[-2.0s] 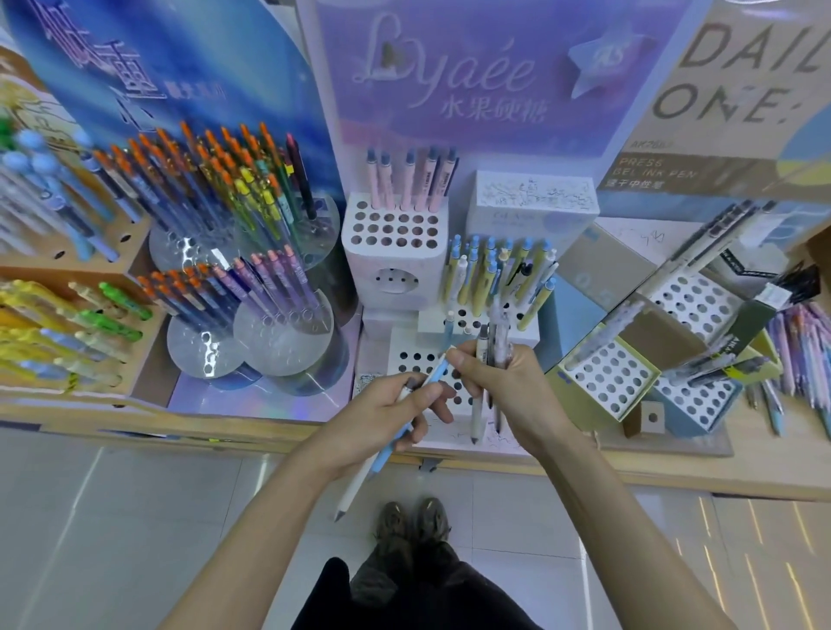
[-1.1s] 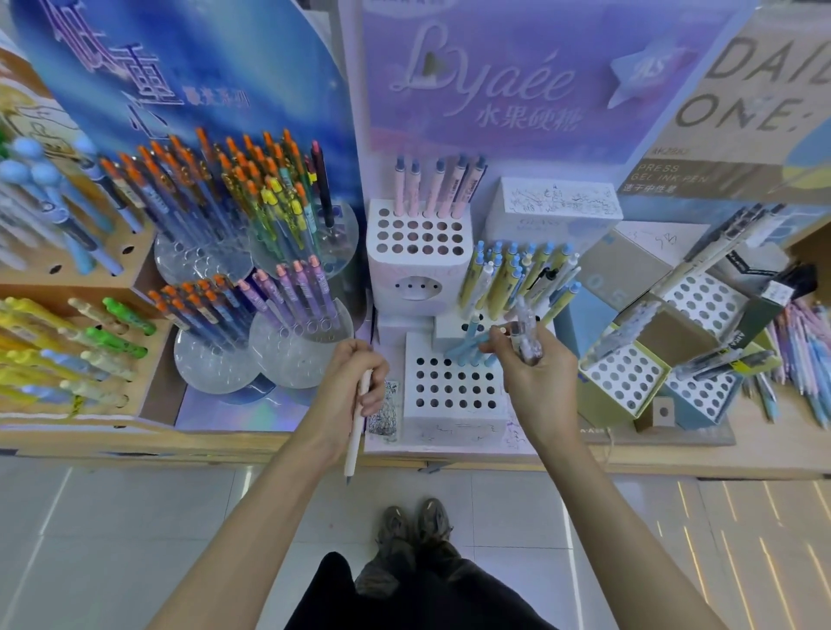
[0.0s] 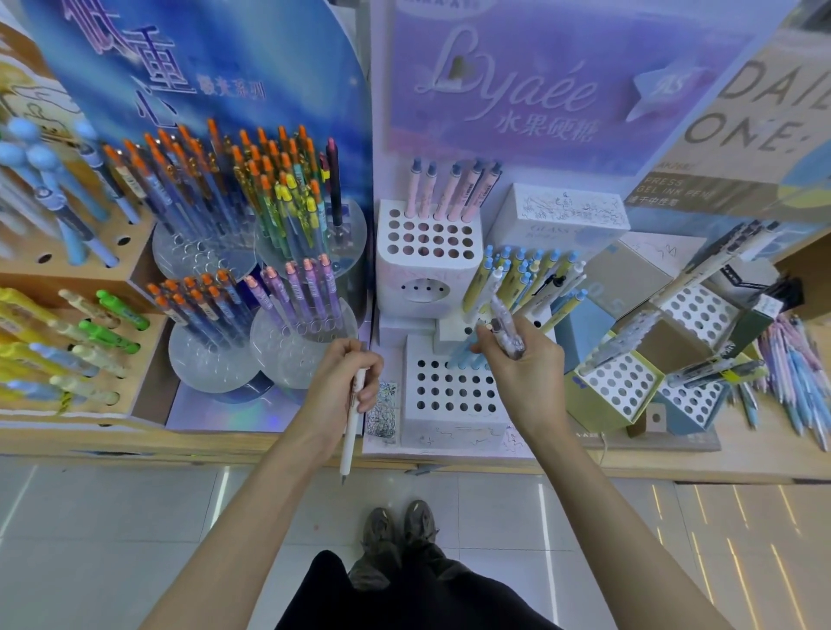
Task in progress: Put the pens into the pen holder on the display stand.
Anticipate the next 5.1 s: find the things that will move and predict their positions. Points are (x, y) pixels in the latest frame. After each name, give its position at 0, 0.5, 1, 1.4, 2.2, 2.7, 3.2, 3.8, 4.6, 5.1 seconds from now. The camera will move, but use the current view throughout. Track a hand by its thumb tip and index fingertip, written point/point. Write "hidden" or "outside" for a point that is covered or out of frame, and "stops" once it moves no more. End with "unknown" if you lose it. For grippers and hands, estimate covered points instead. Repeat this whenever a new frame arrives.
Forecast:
white gel pen: (353, 423) (360, 407) (423, 337) (439, 332) (420, 359) (504, 395) (751, 399) (775, 261) (749, 267) outside
white gel pen: (503, 333) (480, 329) (521, 304) (497, 310) (530, 334) (594, 429) (766, 421) (805, 251) (764, 239) outside
clear gel pen: (506, 325) (483, 321) (527, 299) (503, 304) (537, 329) (617, 383) (787, 369) outside (787, 226) outside
clear gel pen: (513, 331) (490, 327) (533, 306) (510, 311) (543, 336) (625, 407) (800, 389) outside (793, 233) outside
left hand: (373, 362)/(363, 355) (395, 359)/(384, 354) (450, 340)/(449, 316) (469, 328)/(468, 324) (453, 359)/(446, 339) (512, 364)/(525, 355) (769, 369)/(760, 349) (715, 342)/(725, 342) (719, 333)/(717, 331) outside/(819, 330)
right hand: (485, 328)/(482, 341) (464, 330)/(474, 351) (508, 331)/(498, 329) (478, 324)/(484, 340) (510, 340)/(501, 340) (564, 380)/(562, 379) (720, 381)/(746, 385) (782, 249)/(781, 270) (741, 250)/(757, 270) outside

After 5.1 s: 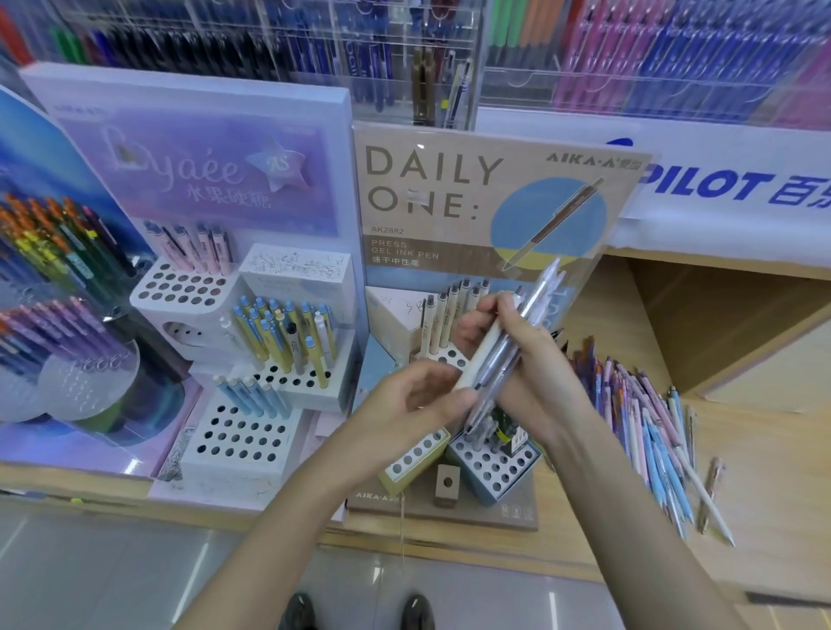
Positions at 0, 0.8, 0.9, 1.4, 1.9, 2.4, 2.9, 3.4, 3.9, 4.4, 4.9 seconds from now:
white gel pen: (482, 357) (419, 386) (424, 375) (485, 316) (481, 318) (471, 326) (471, 318) (476, 313) stops
clear gel pen: (512, 336) (441, 382) (445, 407) (410, 394) (388, 381) (380, 386) (373, 383) (398, 409) (439, 398) (427, 391) (414, 388)
clear gel pen: (510, 357) (433, 408) (435, 423) (399, 415) (381, 401) (371, 408) (368, 410) (383, 449) (343, 433) (344, 425) (344, 423)
left hand: (475, 391)/(471, 377) (430, 410)/(441, 405) (428, 421)/(433, 418) (394, 411)/(405, 412) (376, 401)/(386, 399) (371, 407)/(381, 403) (365, 407)/(380, 400) (385, 451)/(398, 445) (342, 447)/(347, 434) (335, 447)/(341, 438) (334, 450)/(340, 440)
right hand: (497, 297)/(474, 309) (427, 359)/(431, 358) (460, 324)/(460, 332) (508, 283)/(504, 266) (499, 293)/(491, 274) (473, 314)/(481, 292) (455, 306)/(472, 304) (388, 400)/(398, 419) (445, 389)/(439, 372) (439, 377)/(435, 366) (398, 378)/(413, 351)

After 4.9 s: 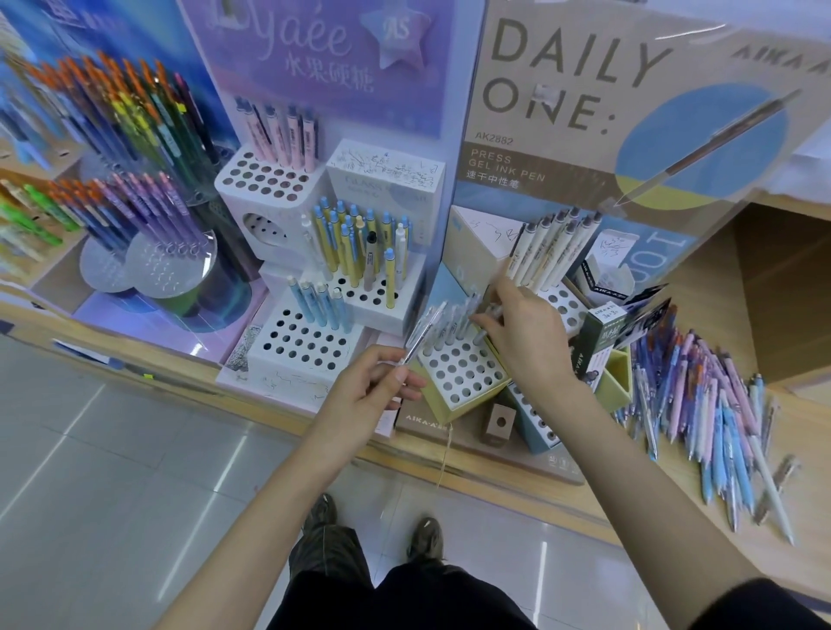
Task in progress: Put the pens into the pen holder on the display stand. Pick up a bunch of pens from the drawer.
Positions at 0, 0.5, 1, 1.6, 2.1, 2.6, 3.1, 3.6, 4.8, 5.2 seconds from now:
clear gel pen: (415, 343) (417, 342) (422, 336) (507, 320) (480, 324) (488, 323) (488, 323) hidden hidden hidden
pile of pastel pens: (697, 396) (697, 396) (697, 396) (697, 396) (697, 396) (697, 396) (697, 396) (697, 396) (670, 396) (680, 399)
left hand: (404, 367)/(412, 358) (404, 366)/(413, 359) (406, 360)/(419, 350) (445, 383)/(439, 362) (455, 403)/(450, 369) (459, 404)/(455, 377) (668, 442)/(672, 428) (625, 418)/(600, 401) (628, 380)/(608, 368) (639, 392)/(644, 384)
right hand: (472, 309)/(492, 284) (482, 306)/(509, 312) (478, 305)/(499, 284) (526, 306)/(527, 293) (482, 329)/(489, 322) (495, 336)/(515, 309) (795, 477)/(788, 464) (753, 482)/(766, 482) (720, 402)/(725, 388) (727, 400)/(731, 387)

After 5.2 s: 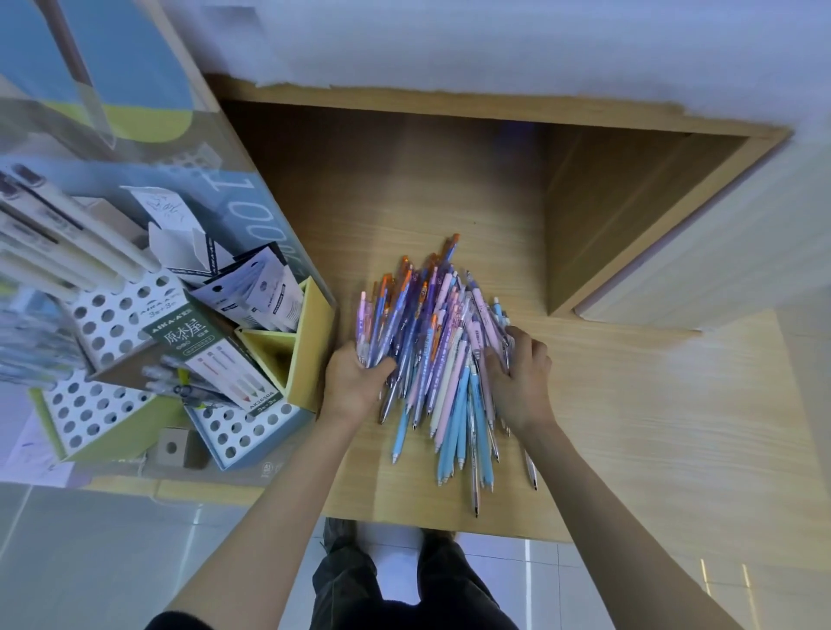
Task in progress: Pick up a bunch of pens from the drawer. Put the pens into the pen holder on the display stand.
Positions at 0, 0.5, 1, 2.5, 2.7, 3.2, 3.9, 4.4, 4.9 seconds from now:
pile of pastel pens: (439, 357) (451, 358) (459, 355) (459, 355) (459, 355) (459, 355) hidden hidden hidden
bunch of purple and blue pens: (377, 331) (372, 370) (384, 376) (166, 466) outside outside outside outside outside
bunch of white pens: (503, 340) (514, 337) (518, 320) (282, 397) (105, 436) outside outside outside outside
blue pen with orange top: hidden hidden hidden (187, 414) outside outside outside outside outside
blue pen with orange top: hidden hidden hidden (180, 385) outside outside outside outside outside
left hand: (387, 360)/(386, 351) (406, 383)/(396, 377) (418, 395)/(410, 386) (207, 494)/(236, 451) (29, 533)/(54, 505) outside outside outside outside
right hand: (490, 347)/(506, 327) (501, 363)/(524, 342) (510, 342)/(521, 342) (215, 376)/(213, 371) (30, 420)/(61, 437) outside outside outside outside

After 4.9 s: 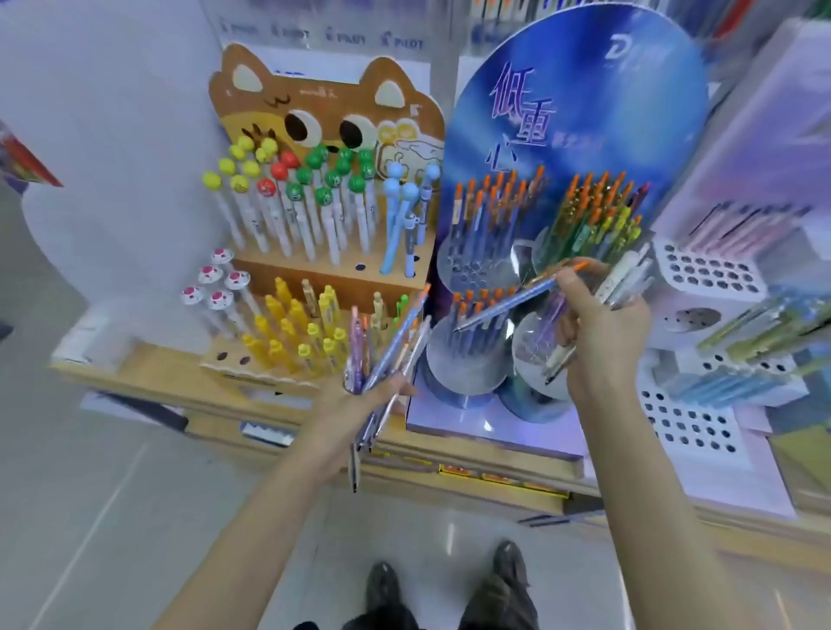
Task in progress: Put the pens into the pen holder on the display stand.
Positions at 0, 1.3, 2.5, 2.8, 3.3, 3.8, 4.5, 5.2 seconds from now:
bunch of purple and blue pens: (377, 374) (339, 366) (390, 397) (388, 407) (373, 403) (374, 399) (370, 392) (352, 387)
bunch of white pens: (604, 301) (470, 315) (513, 367) (610, 352) (583, 323) (563, 322) (494, 320) (481, 305)
blue pen with orange top: (522, 296) (440, 330) (442, 334) (442, 334) (442, 334) (442, 334) (442, 334) hidden
blue pen with orange top: (399, 338) (353, 326) (431, 373) (531, 333) (506, 336) (497, 331) (464, 330) (449, 321)
blue pen with orange top: hidden (358, 354) (418, 399) (418, 397) (400, 381) (399, 380) (396, 371) (378, 362)
left hand: (400, 376)/(409, 383) (364, 362)/(367, 352) (422, 412)/(422, 409) (417, 413)/(418, 404) (400, 402)/(402, 391) (399, 400)/(399, 388) (396, 392)/(398, 381) (378, 385)/(382, 373)
right hand: (563, 268)/(568, 272) (442, 322)/(454, 339) (476, 326)/(487, 334) (576, 305)/(595, 324) (541, 309)/(566, 333) (523, 311)/(532, 314) (463, 320)/(475, 331) (449, 309)/(465, 327)

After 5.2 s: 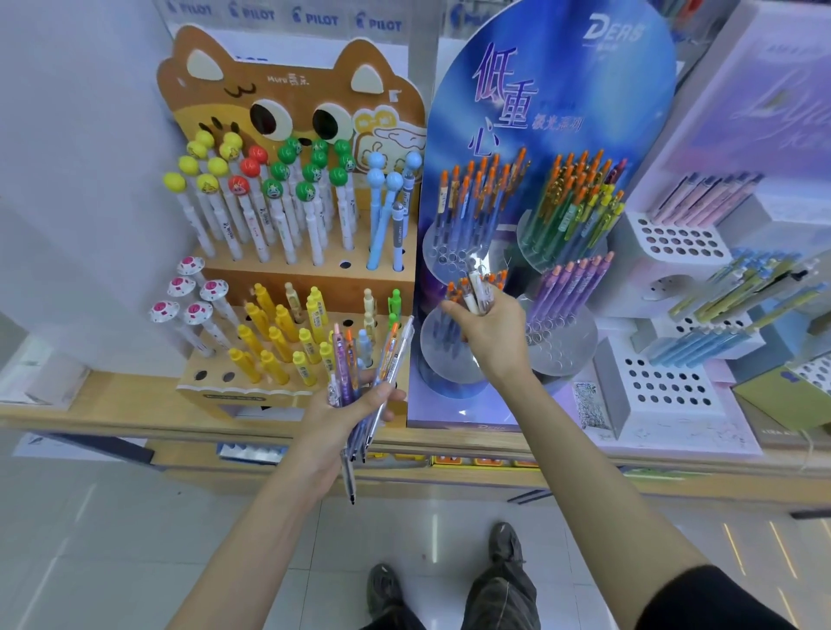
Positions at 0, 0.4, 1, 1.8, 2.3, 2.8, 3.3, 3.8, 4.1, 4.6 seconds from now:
bunch of purple and blue pens: (360, 390) (367, 386) (373, 398) (359, 408) (346, 403) (349, 399) (343, 400) (345, 393) stops
bunch of white pens: (478, 292) (472, 303) (478, 356) (568, 312) (509, 315) (493, 295) (500, 289) (490, 292) (483, 301) (482, 319)
blue pen with orange top: (383, 361) (389, 360) (408, 375) (489, 331) (471, 330) (462, 317) (463, 313) (459, 315) (455, 322) (454, 327)
left hand: (389, 384)/(387, 372) (394, 383)/(391, 370) (412, 393)/(409, 382) (393, 396)/(393, 386) (379, 391)/(380, 380) (383, 389)/(386, 379) (379, 388)/(382, 375) (381, 382)/(383, 368) stops
right hand: (446, 299)/(464, 316) (444, 312)/(456, 323) (427, 348)/(434, 319) (523, 301)/(530, 309) (475, 311)/(482, 319) (457, 298)/(474, 305) (470, 290)/(493, 308) (460, 296)/(477, 313) (454, 309)/(473, 326) (455, 322)/(479, 337)

